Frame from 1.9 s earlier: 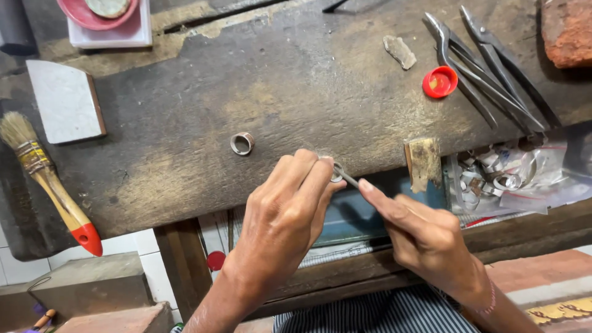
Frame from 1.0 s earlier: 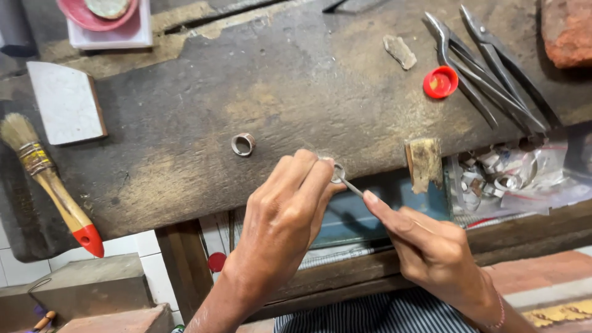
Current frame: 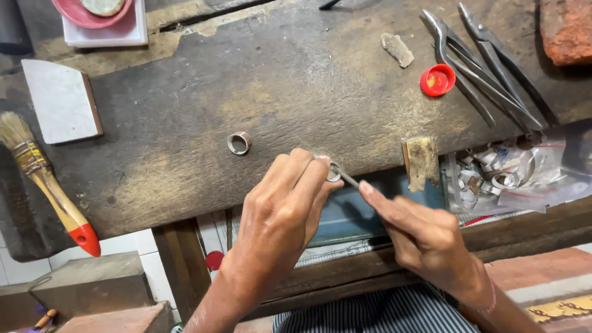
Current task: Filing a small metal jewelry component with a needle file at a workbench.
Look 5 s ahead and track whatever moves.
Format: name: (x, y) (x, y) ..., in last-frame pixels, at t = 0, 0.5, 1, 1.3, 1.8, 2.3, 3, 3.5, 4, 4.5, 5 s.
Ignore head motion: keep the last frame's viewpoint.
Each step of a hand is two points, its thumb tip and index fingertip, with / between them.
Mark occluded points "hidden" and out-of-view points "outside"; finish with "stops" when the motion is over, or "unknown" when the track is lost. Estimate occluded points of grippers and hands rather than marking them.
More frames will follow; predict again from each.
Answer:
small silver ring: (332, 172) (333, 176) (373, 210) (379, 212) (383, 210) (377, 212) (374, 211) (375, 210) (375, 210) (295, 175) (285, 173)
thin metal needle file: (350, 179) (353, 182) (403, 199) (400, 200) (402, 194) (403, 190) (395, 194) (392, 195) (391, 196) (395, 195) (383, 196)
left hand: (336, 176)/(321, 187) (338, 180)/(331, 175) (375, 228)/(369, 201) (380, 233)/(376, 202) (374, 220)/(377, 201) (377, 232)/(376, 198) (376, 232)/(370, 199) (377, 231)/(371, 198) (378, 230)/(371, 198) (307, 194)/(290, 165) (294, 191)/(278, 164)
right hand: (385, 217)/(369, 192) (387, 212)/(375, 184) (393, 219)/(392, 198) (392, 222)/(392, 199) (397, 212)/(395, 195) (399, 209)/(395, 192) (392, 209)/(391, 192) (391, 213)/(389, 193) (390, 215)/(389, 195) (393, 209)/(390, 194) (387, 210)/(385, 194)

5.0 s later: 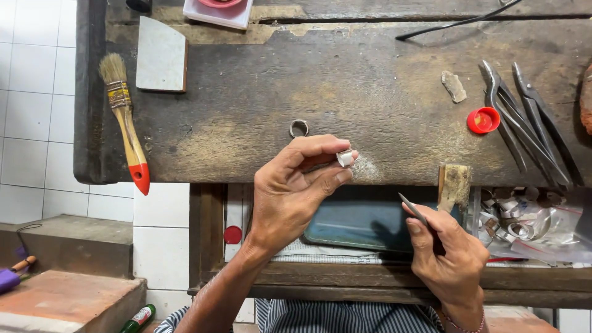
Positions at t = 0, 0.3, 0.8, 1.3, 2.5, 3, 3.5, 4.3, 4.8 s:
small silver ring: (345, 158) (344, 157) (345, 157) (345, 156) (351, 164) (368, 177) (372, 180) (410, 213) (410, 213)
thin metal needle file: (413, 209) (413, 210) (411, 209) (411, 209) (413, 209) (420, 200) (421, 198) (428, 210) (424, 209)
left hand: (348, 176)/(341, 149) (346, 175)/(340, 145) (346, 174)/(340, 143) (346, 175)/(340, 144) (357, 180)/(352, 151) (377, 192)/(363, 169) (387, 192)/(368, 178) (408, 232)/(406, 206) (406, 228)/(404, 205)
right hand: (414, 223)/(415, 207) (414, 222)/(415, 207) (414, 221)/(415, 208) (413, 220)/(415, 208) (414, 222)/(416, 207) (427, 224)/(428, 203) (427, 225)/(433, 199) (419, 227)/(425, 208) (419, 227)/(424, 207)

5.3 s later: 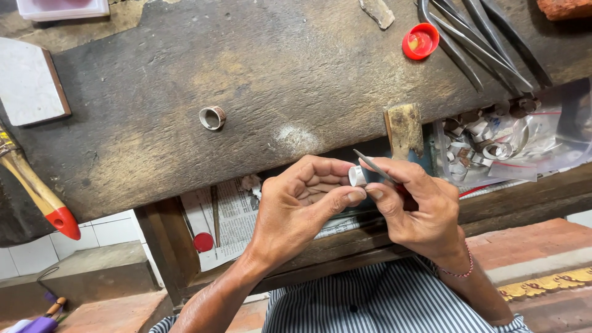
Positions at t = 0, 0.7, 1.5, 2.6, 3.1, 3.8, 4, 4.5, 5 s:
small silver ring: (357, 176) (356, 175) (303, 146) stops
thin metal needle file: (374, 166) (372, 165) (341, 160) (326, 158) (327, 159) (330, 155) (325, 151) (333, 157) (335, 158)
left hand: (357, 196)/(350, 172) (358, 194)/(350, 167) (303, 158)/(295, 137) (303, 147)/(299, 134) stops
right hand: (374, 188)/(374, 161) (371, 186)/(373, 163) (365, 194)/(358, 158) (365, 185)/(342, 165) (366, 183)/(344, 164) (371, 186)/(349, 164) (369, 179)/(347, 159) (375, 180)/(351, 160) (376, 183)/(354, 162)

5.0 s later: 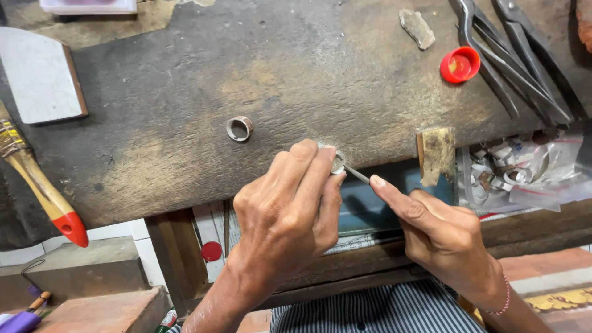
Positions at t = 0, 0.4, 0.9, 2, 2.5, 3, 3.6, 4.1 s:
thin metal needle file: (359, 175) (352, 165) (355, 173) (354, 179) (348, 170) (354, 181) (351, 176) (354, 182)
left hand: (333, 167)/(332, 154) (333, 165)/(333, 154) (332, 167)/(332, 150) (337, 168)/(330, 160) (338, 167)/(329, 157) (339, 167)/(329, 161) (340, 164)/(326, 181) (337, 161)/(325, 189)
right hand: (400, 203)/(380, 181) (394, 199)/(376, 176) (402, 199)/(374, 179) (390, 211)/(370, 188) (384, 204)/(370, 177) (393, 210)/(373, 184) (389, 211)/(370, 185) (395, 212)/(372, 188)

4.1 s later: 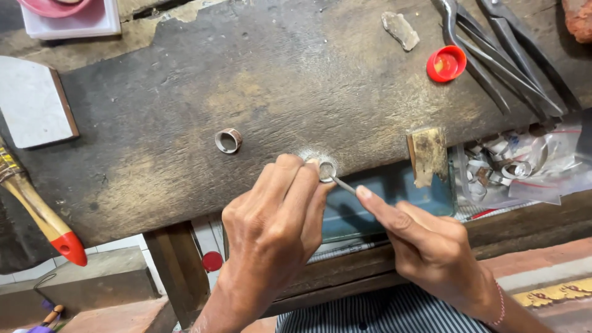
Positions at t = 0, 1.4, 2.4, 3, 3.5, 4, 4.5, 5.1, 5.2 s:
small silver ring: (326, 171) (324, 168) (324, 169) (375, 213) (378, 205) (375, 204) (347, 195) (317, 183) (317, 179)
thin metal needle file: (346, 186) (346, 172) (344, 167) (404, 204) (402, 200) (395, 201) (399, 169) (376, 171) (373, 171)
left hand: (322, 169)/(313, 197) (320, 173)/(317, 162) (320, 174)/(317, 169) (373, 229)/(369, 200) (375, 228)/(379, 192) (378, 227)/(381, 190) (348, 218)/(346, 177) (317, 191)/(312, 169) (319, 188)/(312, 164)
right hand: (389, 215)/(364, 191) (389, 206)/(367, 182) (394, 196)/(367, 176) (393, 214)/(392, 195) (392, 210)/(394, 199) (390, 211)/(391, 199) (413, 199)/(417, 165) (403, 209)/(395, 177) (400, 212)/(392, 178)

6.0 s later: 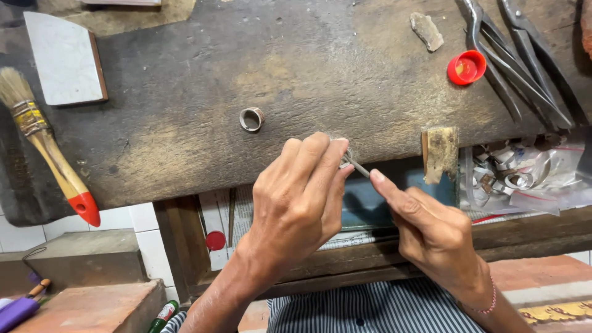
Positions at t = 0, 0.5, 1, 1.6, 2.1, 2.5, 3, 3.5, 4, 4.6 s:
small silver ring: (345, 158) (347, 159) (347, 161) (348, 159) (344, 160) (345, 161) (344, 165) (390, 196) stops
thin metal needle file: (360, 168) (358, 166) (361, 167) (361, 163) (360, 165) (363, 170) (432, 182) (434, 190) (429, 184) (433, 182)
left hand: (347, 163)/(344, 146) (347, 160)/(344, 148) (347, 162)/(345, 148) (348, 162)/(347, 146) (346, 167)/(344, 144) (345, 167)/(344, 145) (347, 176)/(345, 153) (386, 215)/(391, 186) (384, 212)/(393, 186) (390, 221)/(381, 204)
right hand: (396, 207)/(379, 182) (397, 202)/(380, 177) (404, 198)/(381, 175) (405, 199)/(384, 174) (402, 201)/(381, 174) (402, 203)/(385, 175) (422, 200)/(416, 179) (406, 209)/(408, 198) (407, 202)/(405, 196) (414, 200)/(408, 187)

